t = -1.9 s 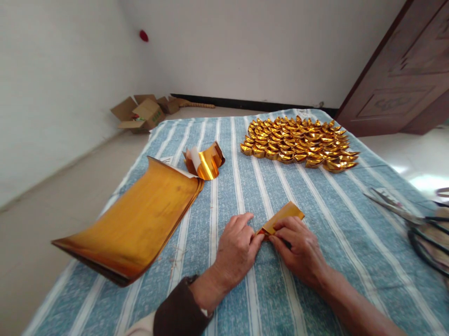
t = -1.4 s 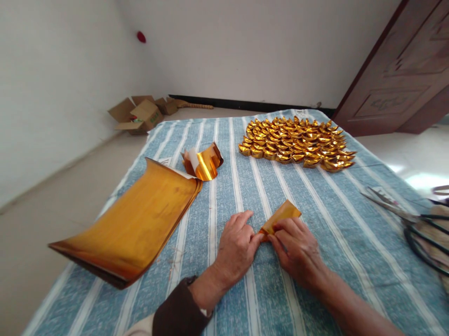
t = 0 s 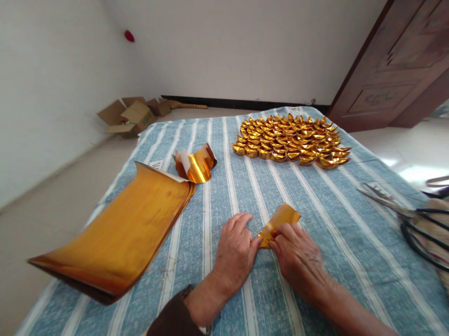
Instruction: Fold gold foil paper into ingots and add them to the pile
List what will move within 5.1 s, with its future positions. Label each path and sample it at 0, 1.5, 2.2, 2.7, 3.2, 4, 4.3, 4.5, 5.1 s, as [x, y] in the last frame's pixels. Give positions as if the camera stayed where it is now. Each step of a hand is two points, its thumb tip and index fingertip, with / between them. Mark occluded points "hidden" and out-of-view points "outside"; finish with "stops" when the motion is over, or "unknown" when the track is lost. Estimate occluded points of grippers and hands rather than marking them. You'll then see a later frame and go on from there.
left hand: [258, 235]/[253, 246] [252, 236]/[252, 245] [251, 236]/[252, 245] [251, 237]/[250, 245] [252, 237]/[249, 244] [262, 251]/[267, 243] [263, 251]/[265, 249] [263, 253]/[265, 250] [260, 254]/[273, 251]
right hand: [272, 240]/[275, 252] [278, 235]/[275, 249] [279, 235]/[274, 248] [275, 236]/[273, 247] [272, 236]/[273, 246] [274, 236]/[274, 245] [271, 240]/[268, 244] [269, 244]/[268, 248] [269, 256]/[267, 256]

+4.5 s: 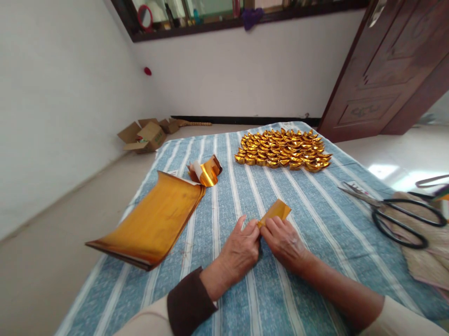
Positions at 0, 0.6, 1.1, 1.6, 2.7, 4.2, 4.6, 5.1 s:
small folded gold foil sheet: [274, 213] [274, 214] [274, 215] [273, 217] [274, 215] [271, 213] [271, 214] [267, 220]
left hand: [260, 237]/[262, 236] [257, 236]/[268, 236] [257, 237]/[263, 233] [248, 241]/[254, 235] [275, 260]/[266, 232] [254, 217]/[258, 219] [256, 217]/[258, 216] [256, 212]/[258, 217]
right hand: [264, 230]/[264, 234] [264, 239]/[264, 241] [274, 238]/[273, 244] [275, 238]/[274, 244] [271, 240]/[271, 243] [281, 209]/[282, 208] [279, 211]/[280, 197] [276, 230]/[272, 228]

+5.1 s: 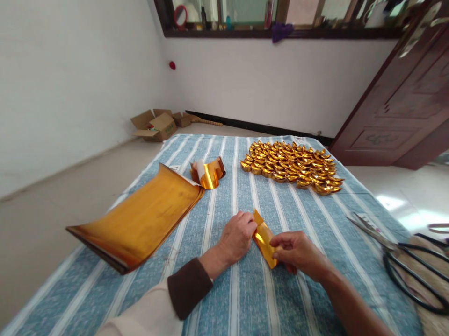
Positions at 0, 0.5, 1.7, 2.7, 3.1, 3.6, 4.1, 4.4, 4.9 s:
small folded gold foil sheet: [265, 240] [264, 241] [265, 243] [259, 235] [258, 233] stops
left hand: [254, 228]/[255, 233] [258, 233]/[262, 232] [262, 240]/[271, 233] [248, 253]/[251, 254] [246, 244]/[248, 250] [243, 240]/[242, 248] stops
right hand: [273, 254]/[269, 249] [285, 279]/[264, 265] [273, 252]/[266, 250] [260, 245]/[262, 247] [261, 244]/[264, 250] [260, 241]/[264, 250] stops

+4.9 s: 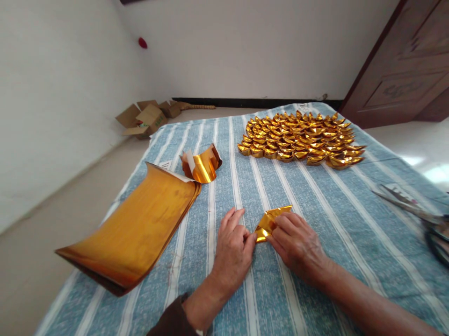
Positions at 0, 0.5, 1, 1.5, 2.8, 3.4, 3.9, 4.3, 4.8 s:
left hand: [249, 232]/[250, 242] [249, 231]/[249, 241] [249, 230]/[250, 240] [249, 230]/[250, 240] [243, 235]/[246, 244] [243, 236]/[245, 245] [242, 252]/[247, 249] [270, 274]/[265, 247] [269, 272]/[266, 244]
right hand: [268, 233]/[273, 242] [268, 234]/[274, 243] [269, 233]/[272, 242] [267, 236]/[265, 233] [264, 236]/[259, 230] stops

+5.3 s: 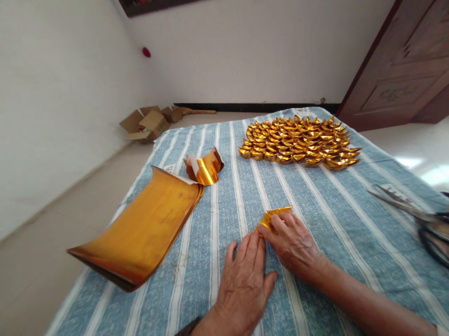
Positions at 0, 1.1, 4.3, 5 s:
left hand: [272, 270]/[266, 239] [281, 278]/[268, 237] [272, 254]/[265, 232] [270, 258]/[270, 237]

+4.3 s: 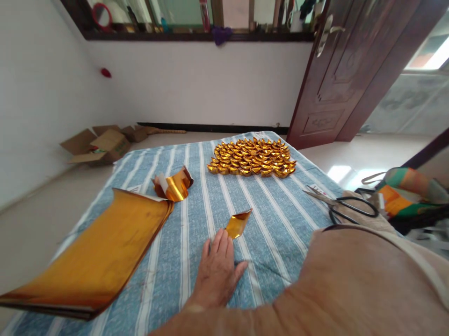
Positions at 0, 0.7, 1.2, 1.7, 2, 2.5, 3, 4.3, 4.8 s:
left hand: [239, 257]/[233, 239] [237, 259]/[236, 241] [241, 265]/[235, 242] [241, 269]/[234, 243] [242, 271]/[234, 244] [239, 275]/[232, 245] [232, 276]/[224, 250] [225, 237]/[227, 231] [226, 232]/[227, 236]

